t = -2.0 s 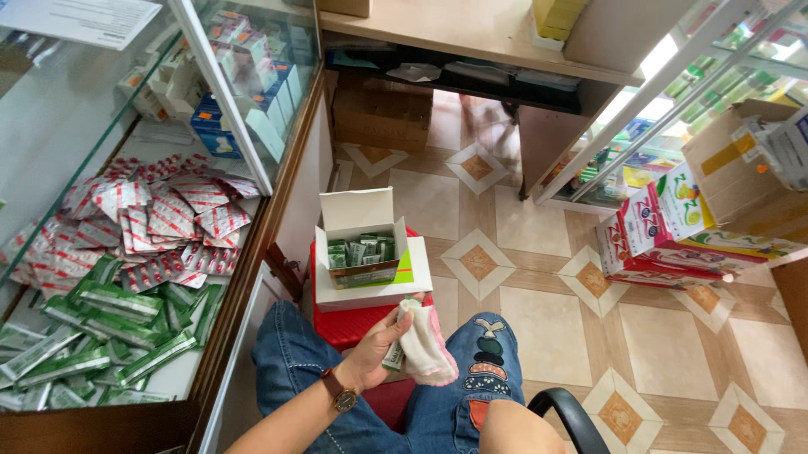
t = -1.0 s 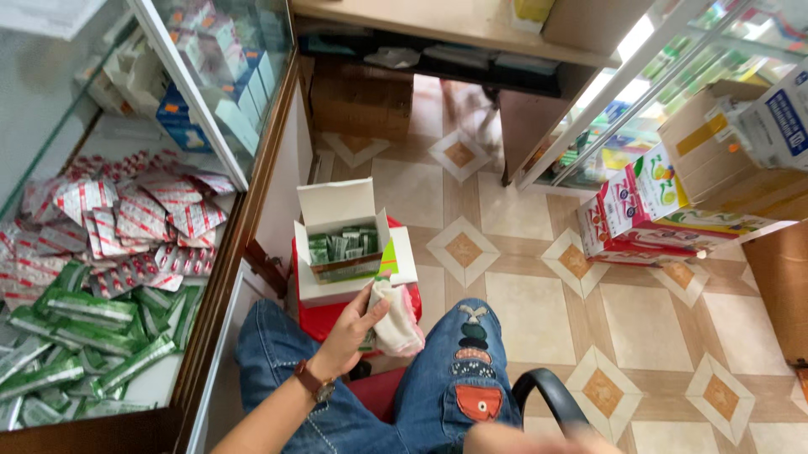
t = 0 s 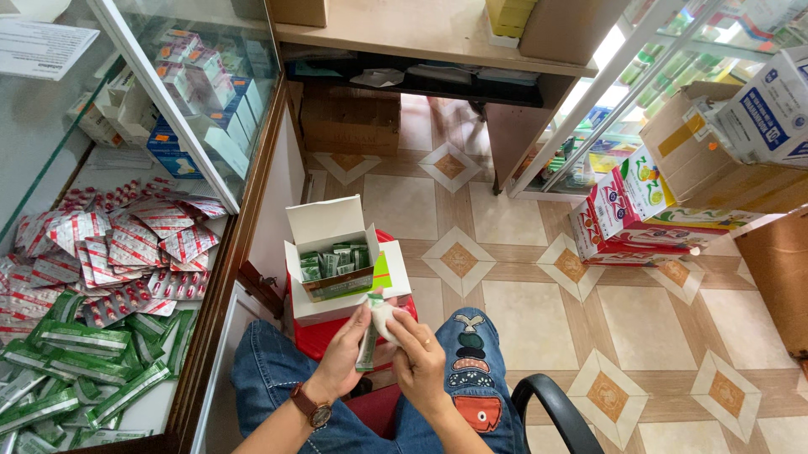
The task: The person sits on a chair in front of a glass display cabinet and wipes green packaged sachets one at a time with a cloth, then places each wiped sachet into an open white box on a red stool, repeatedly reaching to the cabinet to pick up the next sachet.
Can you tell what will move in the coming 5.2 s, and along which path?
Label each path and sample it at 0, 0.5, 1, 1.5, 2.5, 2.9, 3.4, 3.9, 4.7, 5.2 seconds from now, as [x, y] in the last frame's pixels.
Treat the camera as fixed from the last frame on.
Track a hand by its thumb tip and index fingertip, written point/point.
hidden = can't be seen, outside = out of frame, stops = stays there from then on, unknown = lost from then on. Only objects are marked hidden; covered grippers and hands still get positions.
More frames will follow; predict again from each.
white cloth with pink edge: [389, 323] [373, 355] [414, 305] [427, 310] [414, 321] [422, 312] [431, 304] [430, 305] [426, 304] [415, 314]
green sachet: [369, 335] [374, 316] [392, 346] [373, 323] [399, 352] [394, 340] [327, 241] hidden hidden hidden
left hand: [360, 306]/[383, 290] [347, 299]/[385, 287] [390, 325]/[412, 312] [372, 307]/[382, 299] [398, 325]/[416, 322] [398, 331]/[399, 296] [325, 236]/[315, 231] [334, 255]/[324, 243] [331, 249]/[339, 242] [344, 309]/[336, 297]
right hand: [400, 348]/[390, 321] [366, 369]/[360, 352] [416, 314]/[417, 294] [433, 316]/[435, 300] [412, 330]/[410, 311] [421, 318]/[423, 302] [430, 310]/[430, 297] [430, 311]/[431, 298] [427, 310]/[427, 297] [430, 298]/[415, 289]

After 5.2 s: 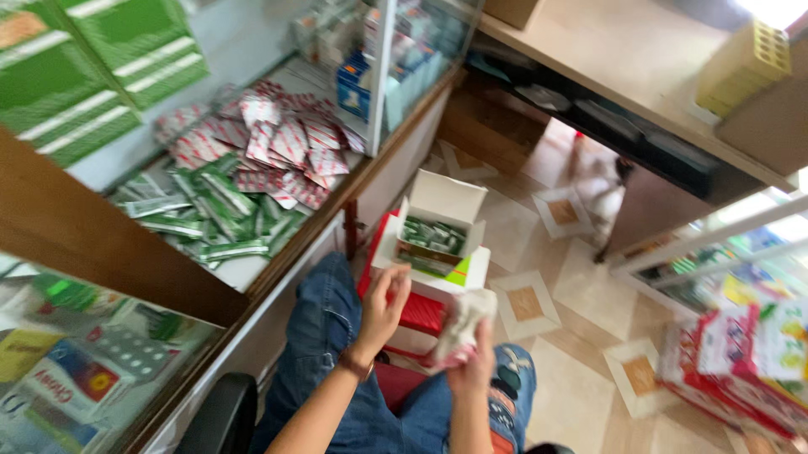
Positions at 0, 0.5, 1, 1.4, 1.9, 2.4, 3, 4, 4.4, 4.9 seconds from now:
white cloth with pink edge: [463, 325] [423, 328] [431, 299] [447, 311] [467, 302] [444, 312] [442, 313] [432, 310] [445, 295] [437, 316]
green sachet: [234, 250] [234, 250] [234, 250] [234, 250] [234, 250] hidden hidden [320, 235] [407, 300] [433, 327]
left hand: [407, 282]/[406, 269] [416, 301]/[419, 294] [430, 303]/[414, 274] [454, 343]/[438, 284] [411, 305]/[397, 275] [287, 218]/[232, 205] [308, 212]/[251, 205] [308, 225]/[302, 222] [392, 277]/[404, 260] [413, 294]/[440, 287]
right hand: [485, 319]/[475, 303] [446, 322]/[430, 304] [443, 297]/[434, 292] [455, 302]/[437, 294] [478, 282]/[463, 275] [452, 293]/[436, 294] [448, 293]/[434, 294] [440, 296]/[432, 281] [450, 298]/[447, 281] [432, 337]/[439, 313]

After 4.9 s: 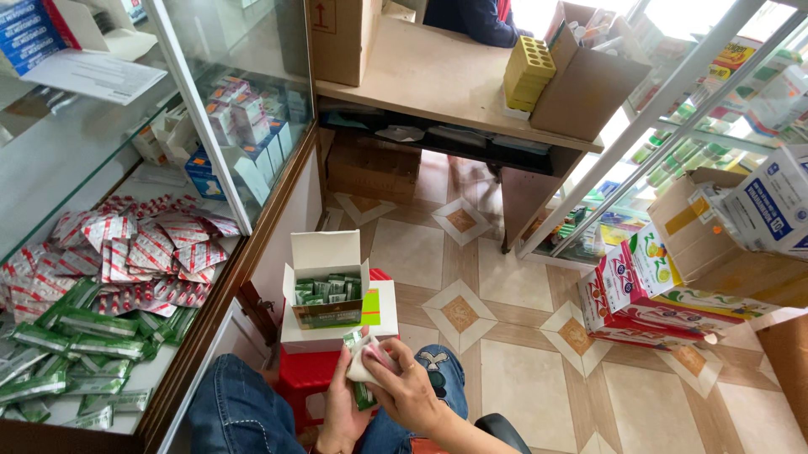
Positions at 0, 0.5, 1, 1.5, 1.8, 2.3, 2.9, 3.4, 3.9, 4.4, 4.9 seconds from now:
white cloth with pink edge: [367, 362] [364, 356] [368, 362] [362, 391] [374, 375] [415, 342] [409, 353] [417, 348] [373, 394] [403, 351] [415, 344]
green sachet: [360, 376] [368, 388] [363, 373] [347, 360] [363, 361] [383, 374] [369, 352] [376, 342] [359, 353] [398, 383] [355, 339]
left hand: [341, 350]/[366, 332] [352, 360]/[374, 347] [343, 352]/[372, 332] [332, 346]/[345, 320] [337, 355]/[364, 326] [363, 357]/[392, 340] [362, 344]/[368, 323] [370, 332]/[380, 315] [341, 342]/[370, 318] [384, 358]/[409, 336] [358, 322]/[362, 319]
right hand: [370, 385]/[367, 358] [378, 376]/[368, 361] [377, 387]/[367, 367] [375, 414]/[359, 401] [381, 396]/[371, 378] [417, 346]/[413, 328] [414, 347]/[405, 337] [420, 346]/[413, 336] [388, 412]/[370, 398] [409, 365]/[403, 349] [415, 340]/[409, 330]

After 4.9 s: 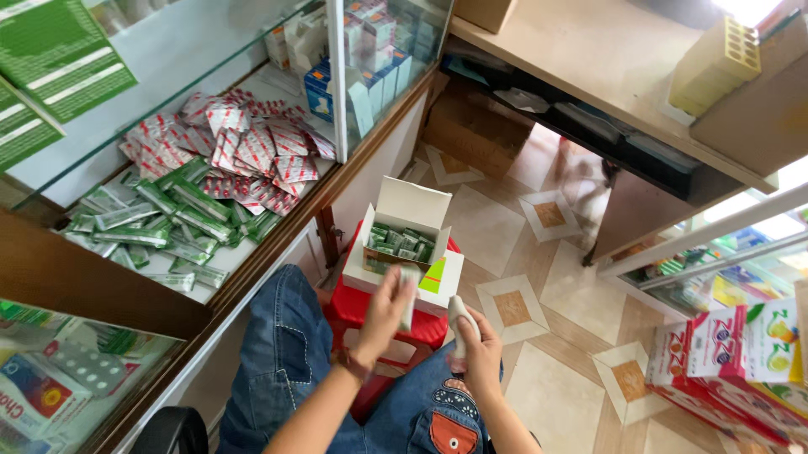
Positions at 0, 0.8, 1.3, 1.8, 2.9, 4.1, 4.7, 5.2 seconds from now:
white cloth with pink edge: [460, 323] [447, 322] [449, 321] [460, 317] [457, 320] [442, 336] [416, 347] [414, 349]
green sachet: [407, 298] [421, 244] [423, 248] hidden hidden hidden hidden hidden
green sachet: [168, 282] [168, 282] [168, 282] hidden hidden [344, 288] [420, 311] [421, 313]
left hand: [413, 281]/[417, 279] [419, 245]/[424, 237] [410, 245]/[424, 243] [486, 414]/[488, 395] [287, 228]/[252, 218] [347, 271]/[349, 256] [403, 302]/[428, 292] [409, 307]/[435, 294]
right hand: [461, 320]/[457, 307] [452, 316]/[447, 309] [454, 317]/[449, 309] [466, 319]/[459, 319] [464, 312]/[460, 305] [450, 326]/[443, 313] [420, 374]/[412, 352] [422, 369]/[416, 349]

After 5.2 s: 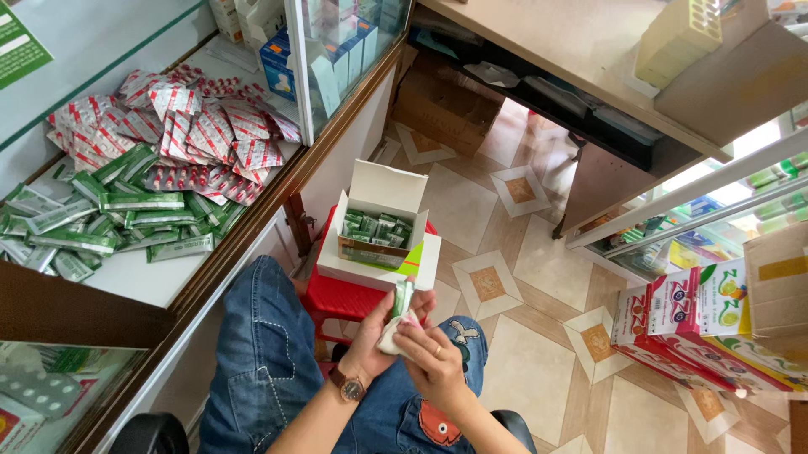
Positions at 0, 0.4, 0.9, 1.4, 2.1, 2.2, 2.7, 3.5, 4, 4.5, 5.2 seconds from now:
white cloth with pink edge: [395, 335] [425, 309] [435, 314] [393, 335] [422, 307] [425, 307] [439, 310] [433, 311] [436, 310] [439, 306] [418, 312]
green sachet: [401, 301] [409, 339] [394, 318] [389, 303] [411, 340] [412, 344] [392, 285] [380, 221] hidden hidden hidden
green sachet: [179, 248] [179, 248] [179, 248] [179, 248] [179, 248] [179, 248] [179, 248] [179, 248] [179, 248] [179, 248] [279, 263]
left hand: [388, 293]/[414, 278] [411, 312]/[428, 295] [390, 296]/[408, 291] [378, 287]/[404, 281] [404, 307]/[434, 302] [415, 315]/[437, 305] [399, 272]/[409, 263] [377, 223]/[383, 213] [374, 228]/[390, 217] [250, 233]/[246, 213] [215, 232]/[218, 220]
right hand: [405, 354]/[397, 335] [430, 322]/[430, 303] [442, 314]/[435, 300] [403, 359]/[389, 342] [427, 326]/[426, 306] [430, 323]/[430, 304] [444, 303]/[438, 292] [439, 301]/[432, 293] [444, 302]/[437, 294] [446, 298]/[439, 291] [420, 303]/[416, 296]

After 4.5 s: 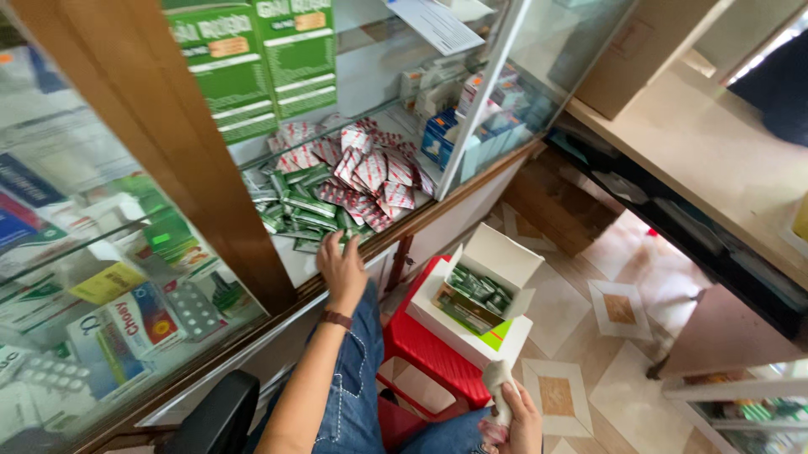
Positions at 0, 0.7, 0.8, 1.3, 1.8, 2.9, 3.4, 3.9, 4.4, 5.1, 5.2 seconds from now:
white cloth with pink edge: [497, 393] [476, 389] [477, 388] [482, 381] [474, 369] [496, 375] [501, 391] [475, 380] [474, 381] [497, 399] [496, 399]
green sachet: [309, 246] [377, 286] [387, 291] [436, 320] [479, 354] [473, 398] [479, 377] [476, 370] [481, 376] [467, 383] [464, 373]
left hand: [357, 255]/[360, 237] [332, 243]/[338, 235] [342, 237]/[341, 231] [441, 305]/[448, 298] [462, 325]/[489, 336] [476, 365]/[501, 365] [480, 382]/[481, 357] [458, 346]/[492, 366] [456, 346]/[496, 369] [472, 376]/[481, 375] [469, 364]/[476, 361]
right hand: [508, 388]/[502, 378] [482, 380]/[479, 371] [483, 377]/[479, 368] [487, 377]/[487, 361] [465, 392]/[472, 371] [493, 395]/[501, 375] [497, 394]/[508, 377] [467, 402]/[473, 377] [470, 408]/[475, 381] [509, 395]/[502, 383] [509, 396]/[501, 386]

